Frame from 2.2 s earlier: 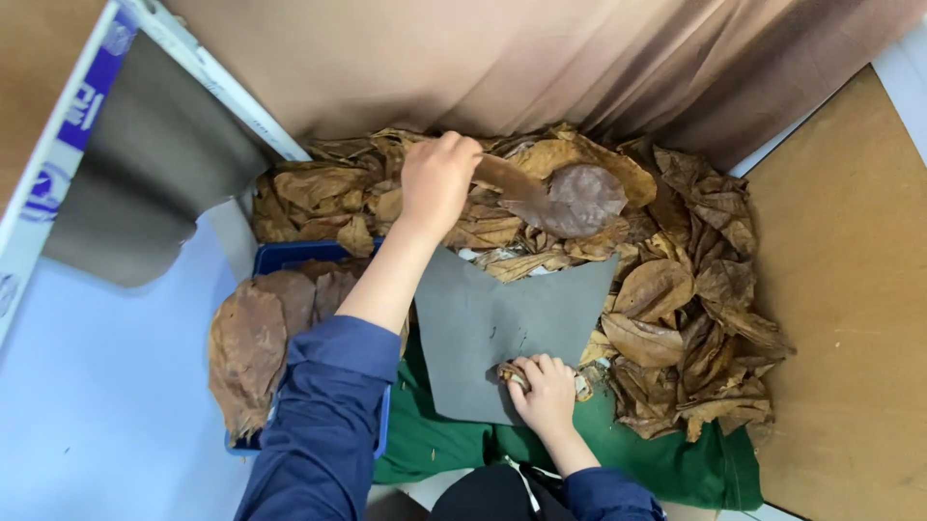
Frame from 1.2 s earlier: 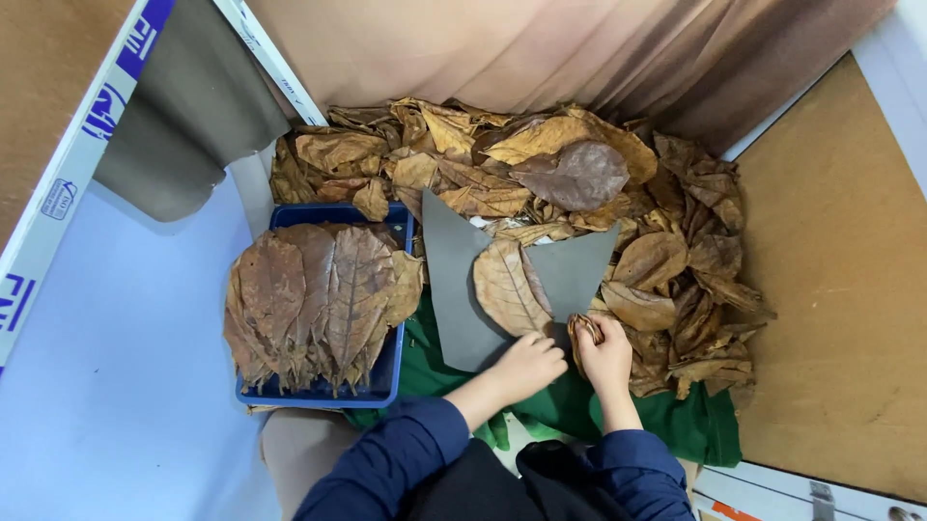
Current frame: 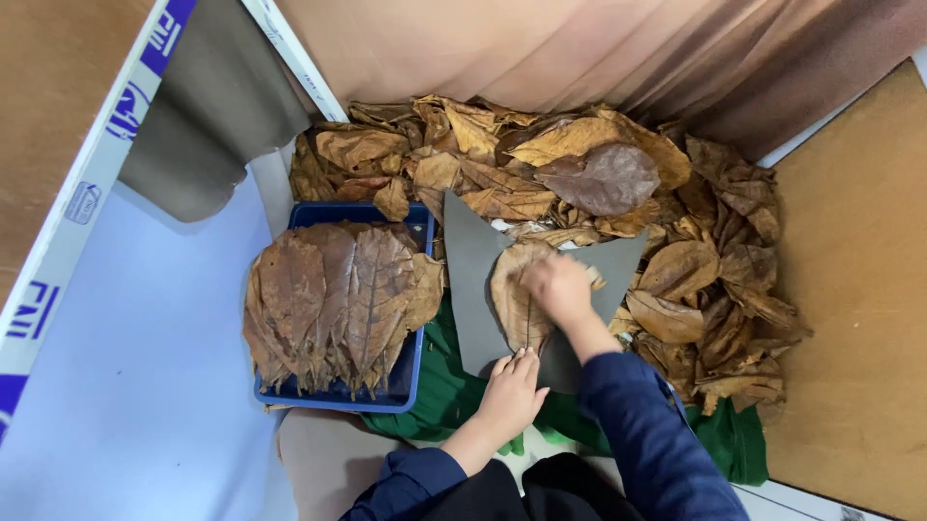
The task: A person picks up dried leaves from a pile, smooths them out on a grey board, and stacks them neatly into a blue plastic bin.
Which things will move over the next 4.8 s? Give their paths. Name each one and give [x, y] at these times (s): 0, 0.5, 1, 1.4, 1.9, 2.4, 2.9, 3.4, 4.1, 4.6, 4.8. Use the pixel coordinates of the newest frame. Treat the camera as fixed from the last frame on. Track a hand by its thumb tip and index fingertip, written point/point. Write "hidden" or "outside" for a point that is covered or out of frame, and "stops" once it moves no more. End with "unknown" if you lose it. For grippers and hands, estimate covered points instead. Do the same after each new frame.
crumpled brown-stained wiping cloth: [550, 275] [531, 328] [529, 314] [549, 330] [576, 289] [575, 260] [529, 269] [520, 319] [501, 304] [516, 324] [567, 283]
right hand: [538, 272]/[540, 284] [526, 323]/[523, 319] [531, 308]/[525, 301] [552, 331]/[550, 320] [581, 286]/[579, 283] [577, 258]/[572, 253] [514, 273]/[515, 279] [504, 333]/[500, 324] [491, 303]/[490, 299] [516, 320]/[509, 314] [575, 281]/[570, 269]

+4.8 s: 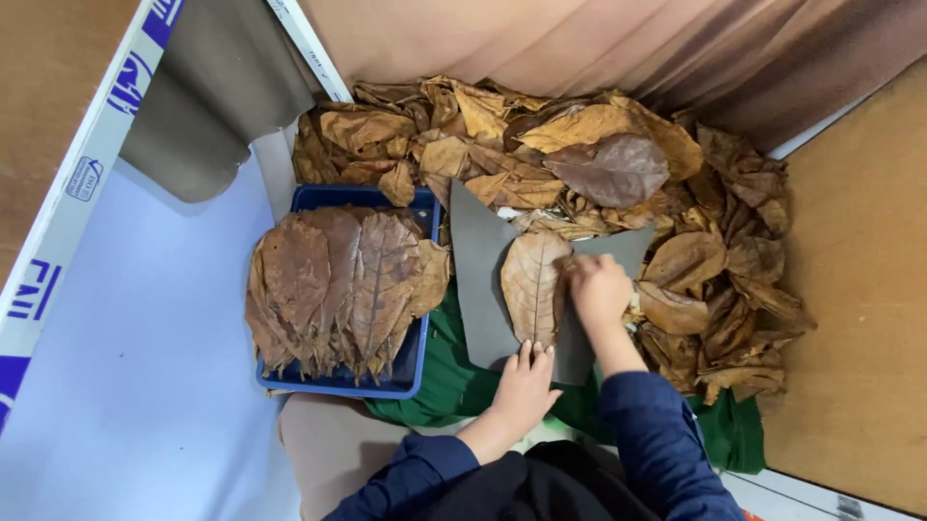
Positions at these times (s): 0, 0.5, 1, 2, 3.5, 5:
crumpled brown-stained wiping cloth: [574, 272] [631, 340] [634, 341] [544, 330] [520, 305] [544, 329]
left hand: [561, 392]/[551, 345] [574, 300]/[552, 278] [579, 293]/[560, 273] [514, 298]/[504, 285] [549, 403]/[546, 364] [547, 401]/[545, 358]
right hand: [582, 271]/[577, 258] [629, 331]/[639, 320] [633, 331]/[642, 321] [541, 336]/[540, 323] [520, 301]/[514, 300] [547, 326]/[539, 317]

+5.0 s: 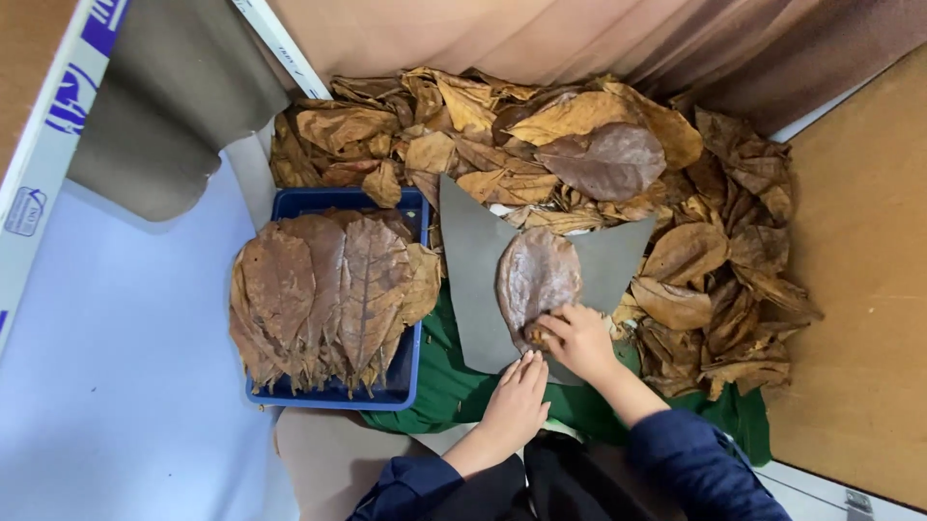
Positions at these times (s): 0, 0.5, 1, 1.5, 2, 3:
crumpled brown-stained wiping cloth: [543, 331] [573, 295] [653, 236] [557, 234] [523, 281] [543, 259]
left hand: [549, 404]/[546, 361] [546, 395]/[549, 364] [549, 404]/[553, 361] [549, 410]/[553, 364] [549, 415]/[551, 371] [552, 410]/[544, 384]
right hand: [546, 328]/[539, 320] [586, 289]/[578, 306] [660, 233]/[669, 225] [544, 233]/[546, 227] [511, 286]/[505, 281] [546, 255]/[550, 269]

